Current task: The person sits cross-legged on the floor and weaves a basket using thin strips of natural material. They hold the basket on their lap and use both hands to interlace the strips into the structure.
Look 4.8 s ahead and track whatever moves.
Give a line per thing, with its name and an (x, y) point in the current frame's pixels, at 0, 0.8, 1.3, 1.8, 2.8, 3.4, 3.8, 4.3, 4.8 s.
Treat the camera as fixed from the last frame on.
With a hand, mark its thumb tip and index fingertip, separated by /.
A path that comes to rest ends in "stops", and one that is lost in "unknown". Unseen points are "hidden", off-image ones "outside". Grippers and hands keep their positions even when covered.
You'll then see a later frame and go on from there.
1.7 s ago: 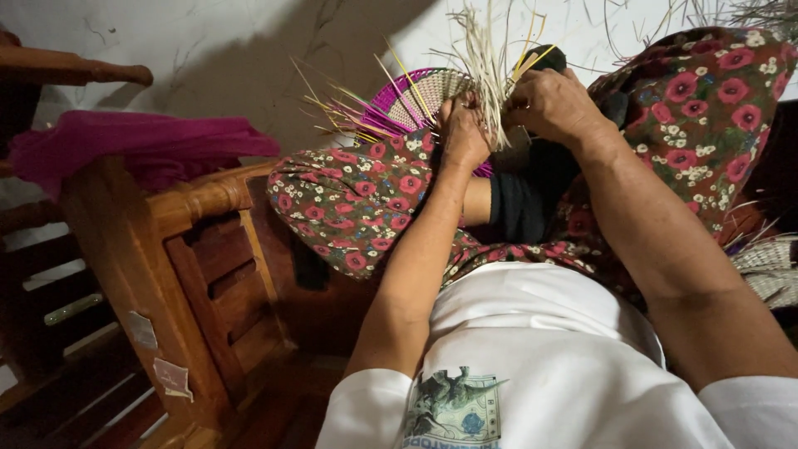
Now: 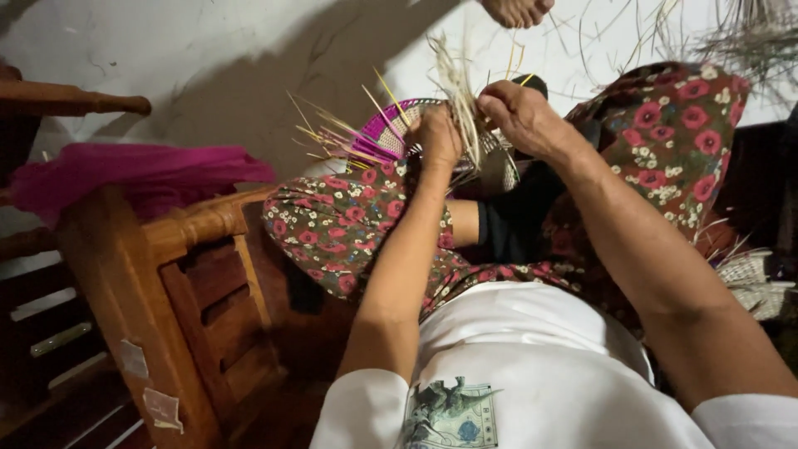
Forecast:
cream woven piece with yellow spine and loose strips: (486, 152) (490, 167) (501, 161) (498, 151) (498, 158) (494, 160) (502, 157) (499, 151) (501, 162)
left hand: (436, 110)/(441, 116) (417, 51)/(407, 68) (470, 73)/(464, 67) (500, 124)/(508, 121) (509, 144)/(508, 139) (503, 143)/(497, 143) (512, 155)/(505, 91) (506, 153)/(502, 135) (501, 156)/(504, 142)
right hand: (481, 97)/(481, 104) (551, 247)/(559, 244) unknown

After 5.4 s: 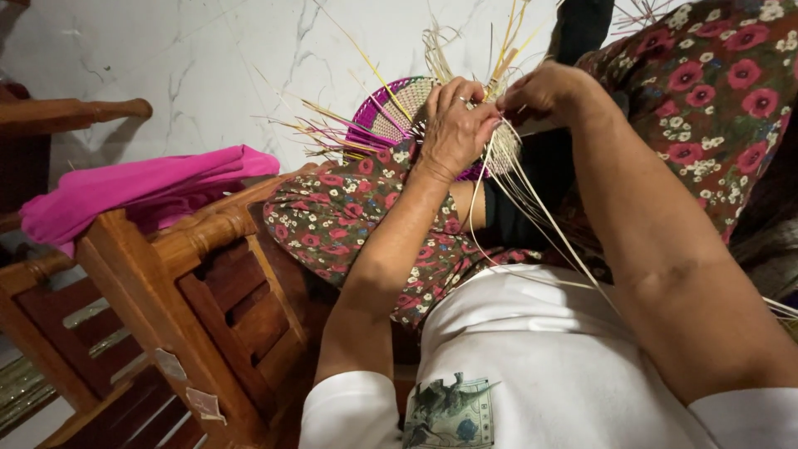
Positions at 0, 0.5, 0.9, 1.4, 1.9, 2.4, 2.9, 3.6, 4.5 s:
left hand: (499, 125)/(493, 117) (504, 124)/(502, 108) (510, 125)/(511, 109) (475, 100)/(488, 90) (475, 104)/(492, 97) (480, 102)/(495, 96) (481, 104)/(495, 97) (491, 109)/(500, 105) (506, 125)/(500, 121)
right hand: (498, 106)/(500, 111) (550, 107)/(541, 102) (521, 103)/(519, 111) (503, 125)/(502, 116) (516, 129)/(514, 117) (523, 120)/(517, 118) (518, 116)/(515, 118) (517, 112)/(514, 117) outside

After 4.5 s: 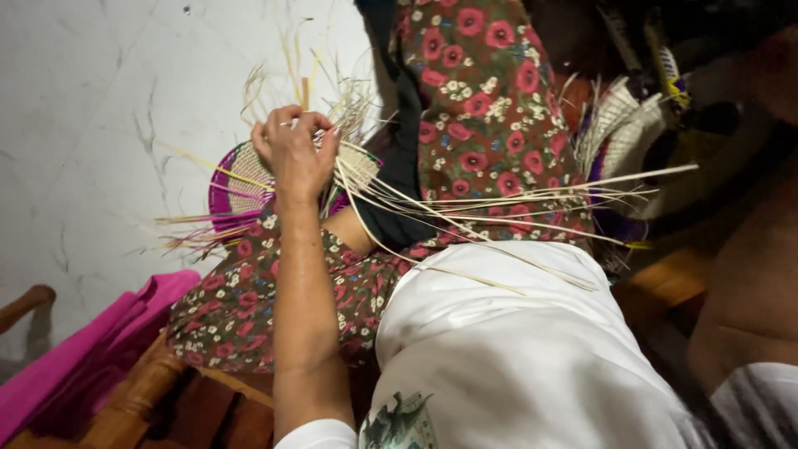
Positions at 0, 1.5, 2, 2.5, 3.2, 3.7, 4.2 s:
cream woven piece with yellow spine and loose strips: (345, 160) (368, 149) (355, 160) (357, 158) (350, 160) (351, 157) (349, 153)
left hand: (334, 131)/(329, 130) (368, 141)/(354, 115) (351, 123)/(340, 132) (354, 126)/(347, 133) (353, 126)/(346, 130) (359, 124)/(345, 116) (350, 119)/(345, 110)
right hand: (767, 37)/(767, 45) (612, 149)/(623, 151) unknown

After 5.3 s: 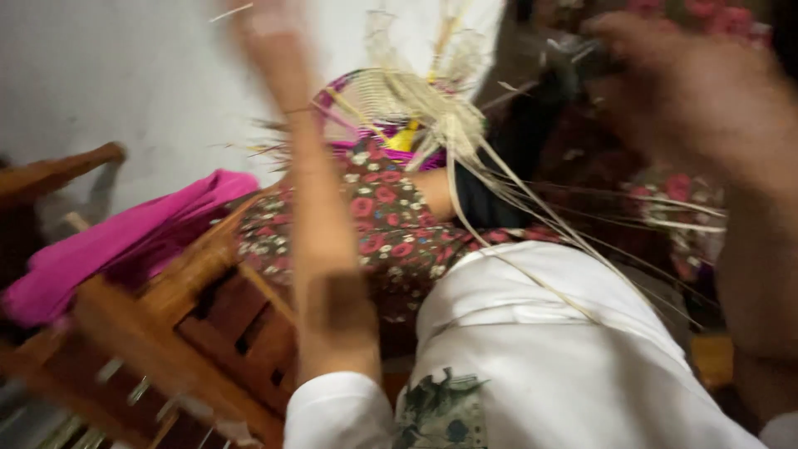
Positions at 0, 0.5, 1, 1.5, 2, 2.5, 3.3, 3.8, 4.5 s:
cream woven piece with yellow spine and loose strips: (451, 120) (451, 120) (451, 120) (431, 80) (437, 86) (438, 91) stops
small metal scissors: (571, 50) outside hidden hidden hidden hidden hidden hidden hidden
left hand: (286, 38)/(276, 29) (246, 64)/(233, 48) (401, 64)/(408, 54) (424, 66)/(415, 62) (434, 77)/(424, 73) (435, 80)/(426, 70) (420, 80)/(419, 81) (409, 60)/(410, 59) (428, 80)/(421, 68)
right hand: (619, 89)/(598, 33) outside unknown

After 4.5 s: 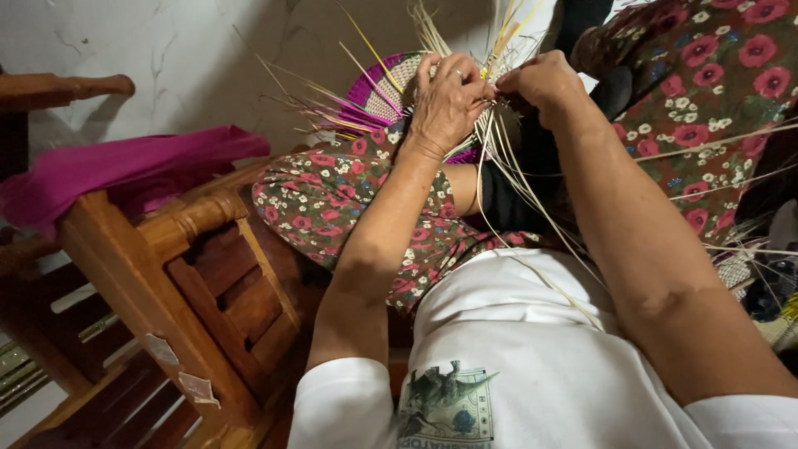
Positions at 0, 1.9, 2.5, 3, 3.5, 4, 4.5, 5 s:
cream woven piece with yellow spine and loose strips: (494, 117) (490, 109) (488, 113) (491, 114) (486, 115) (479, 110) (477, 111) (475, 118)
left hand: (492, 106)/(490, 94) (477, 94)/(486, 84) (479, 87)/(476, 75) (494, 92)/(484, 87) (461, 86)/(464, 96) (464, 117)/(452, 122) (451, 130)/(456, 134) (460, 130)/(462, 126)
right hand: (501, 83)/(501, 84) (453, 123)/(445, 106) (490, 94)/(499, 90) (489, 88)/(498, 86) unknown

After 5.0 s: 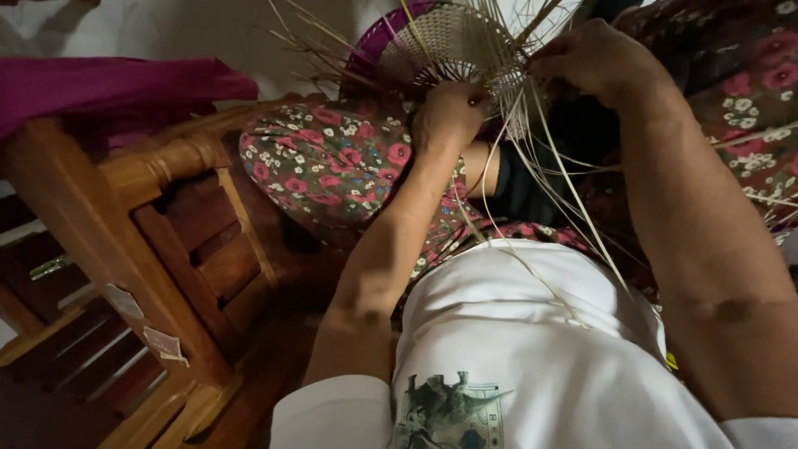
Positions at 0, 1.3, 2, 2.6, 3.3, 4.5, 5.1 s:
cream woven piece with yellow spine and loose strips: (506, 90) (503, 91) (508, 80) (511, 84) (519, 69) (521, 47) (517, 46)
left hand: (490, 101)/(492, 97) (482, 86)/(487, 98) (481, 23)/(488, 15) (481, 86)/(485, 83) (411, 156)/(416, 134) (399, 146)/(397, 149) (403, 148)/(397, 146)
right hand: (532, 69)/(532, 70) (499, 91)/(517, 65) (492, 94)/(527, 66) (503, 91)/(519, 70) (518, 90)/(496, 64) (534, 33)/(537, 28) (527, 45)/(525, 38)

